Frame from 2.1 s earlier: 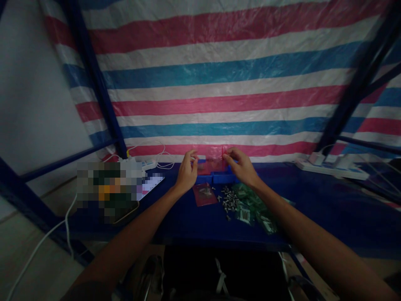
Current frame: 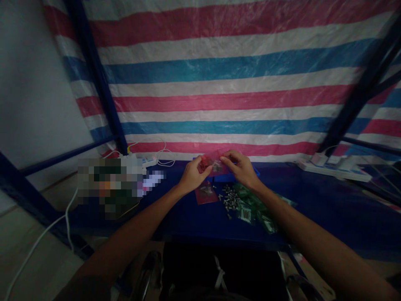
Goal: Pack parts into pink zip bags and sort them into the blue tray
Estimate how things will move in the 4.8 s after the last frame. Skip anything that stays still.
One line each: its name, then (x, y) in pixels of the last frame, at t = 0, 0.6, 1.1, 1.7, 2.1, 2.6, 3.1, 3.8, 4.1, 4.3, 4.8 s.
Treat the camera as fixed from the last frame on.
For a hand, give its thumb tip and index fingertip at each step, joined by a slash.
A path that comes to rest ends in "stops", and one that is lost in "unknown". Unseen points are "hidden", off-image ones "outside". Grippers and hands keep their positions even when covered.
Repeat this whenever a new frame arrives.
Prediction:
left hand: (212, 167)/(208, 166) (209, 161)/(209, 159) (206, 158)/(207, 158) (206, 158)/(205, 156) (207, 159)/(204, 161) (205, 159)/(204, 161) (207, 161)/(206, 162) (206, 157)/(205, 162) (206, 157)/(205, 162) (206, 157)/(206, 162) (205, 154)/(205, 159)

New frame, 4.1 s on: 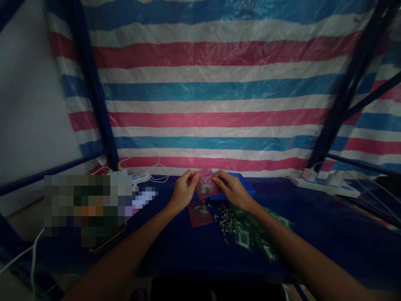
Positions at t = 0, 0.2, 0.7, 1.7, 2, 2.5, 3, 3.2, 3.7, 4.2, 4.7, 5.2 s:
pink zip bag with small metal parts: (206, 184) (206, 183) (205, 181) (208, 182) (211, 183) (211, 188) (211, 184) (212, 183) (205, 185) (206, 183) (208, 187) (213, 180)
right hand: (214, 179)/(214, 184) (214, 178)/(214, 183) (215, 177)/(215, 181) (216, 177)/(216, 181) (217, 175)/(217, 179) (216, 178)/(214, 182) (218, 174)/(217, 178) (219, 172)/(219, 177) (212, 181)/(213, 184) (213, 179)/(217, 184) (212, 181)/(215, 185) (218, 175)/(216, 177)

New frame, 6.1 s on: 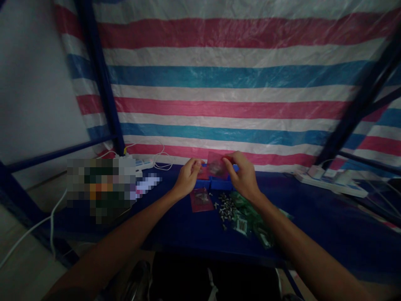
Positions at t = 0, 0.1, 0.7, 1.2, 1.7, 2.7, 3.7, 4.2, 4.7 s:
pink zip bag with small metal parts: (217, 166) (217, 169) (209, 169) (221, 162) (212, 170) (214, 172) (212, 165) stops
left hand: (200, 161)/(204, 164) (201, 161)/(205, 164) (193, 158)/(201, 162) (191, 158)/(201, 162) (191, 158)/(200, 162) (209, 176)/(209, 174) (205, 171)/(206, 166) (205, 166)/(206, 166) (208, 170)/(205, 169)
right hand: (224, 159)/(223, 162) (224, 160)/(222, 163) (217, 163)/(215, 166) (227, 160)/(224, 162) (221, 163)/(219, 165) stops

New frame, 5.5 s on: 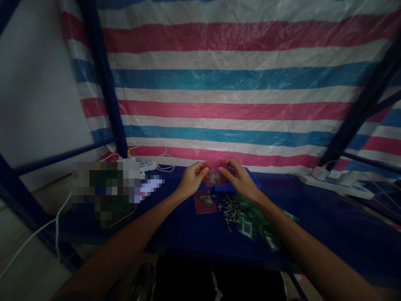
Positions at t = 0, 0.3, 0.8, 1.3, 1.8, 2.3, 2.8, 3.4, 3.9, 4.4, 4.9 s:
pink zip bag with small metal parts: (214, 174) (233, 157) (223, 160) (219, 171) (218, 174) (235, 158) (229, 159) (223, 169) stops
left hand: (211, 168)/(208, 171) (206, 163)/(207, 160) (200, 160)/(202, 159) (205, 163)/(208, 166) (213, 171)/(211, 176) (204, 162)/(206, 164) (202, 160)/(205, 162) (213, 173)/(213, 173) (216, 177)/(212, 177) stops
right hand: (220, 168)/(222, 170) (235, 156)/(233, 159) (229, 157)/(227, 163) (225, 159)/(226, 165) (221, 167)/(228, 175) (240, 157)/(242, 164) (231, 156)/(238, 166) (226, 161)/(231, 169) (225, 162)/(229, 169) (224, 168)/(231, 172) (226, 165)/(231, 174)

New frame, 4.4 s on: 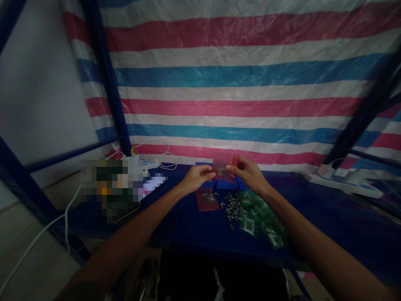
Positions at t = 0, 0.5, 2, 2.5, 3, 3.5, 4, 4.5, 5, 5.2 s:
pink zip bag with small metal parts: (224, 167) (224, 168) (221, 173) (218, 173) (218, 178) (234, 156) (220, 169) (221, 169) (220, 169) (211, 163)
left hand: (219, 175)/(216, 175) (218, 175)/(216, 175) (215, 166)/(213, 169) (214, 166)/(210, 170) (217, 170)/(212, 171) (207, 161)/(208, 159) (210, 163)/(211, 161) (217, 170)/(213, 169) (216, 170)/(212, 164) (207, 162)/(203, 158)
right hand: (226, 166)/(233, 170) (228, 163)/(233, 172) (226, 164)/(232, 175) (224, 168)/(227, 172) (223, 169)/(225, 175) (239, 157)/(238, 161) (230, 161)/(231, 166) (226, 163)/(229, 165) (227, 162)/(232, 170) (231, 161)/(232, 163)

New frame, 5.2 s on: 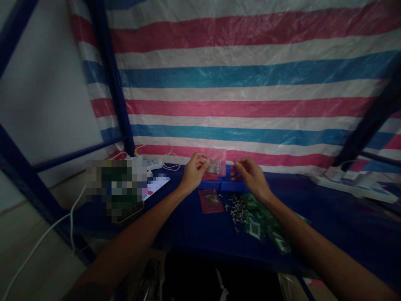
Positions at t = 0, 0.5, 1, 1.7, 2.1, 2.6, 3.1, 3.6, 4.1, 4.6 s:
pink zip bag with small metal parts: (215, 164) (209, 167) (224, 170) (212, 167) (209, 170) stops
left hand: (211, 163)/(207, 159) (206, 165)/(205, 166) (219, 169)/(219, 168) (207, 164)/(210, 164) (205, 170)/(206, 170) (212, 173)/(215, 174) (212, 176)/(213, 180) (210, 169)/(212, 174) (208, 175)/(215, 176) (207, 170)/(214, 166)
right hand: (235, 162)/(237, 164) (234, 164)/(234, 164) (237, 159)/(225, 165) (229, 166)/(226, 164) (225, 171)/(220, 165) (233, 166)/(231, 170) (220, 202)/(213, 203) (219, 204)/(211, 203) (217, 211)/(210, 199) (216, 209)/(211, 196)

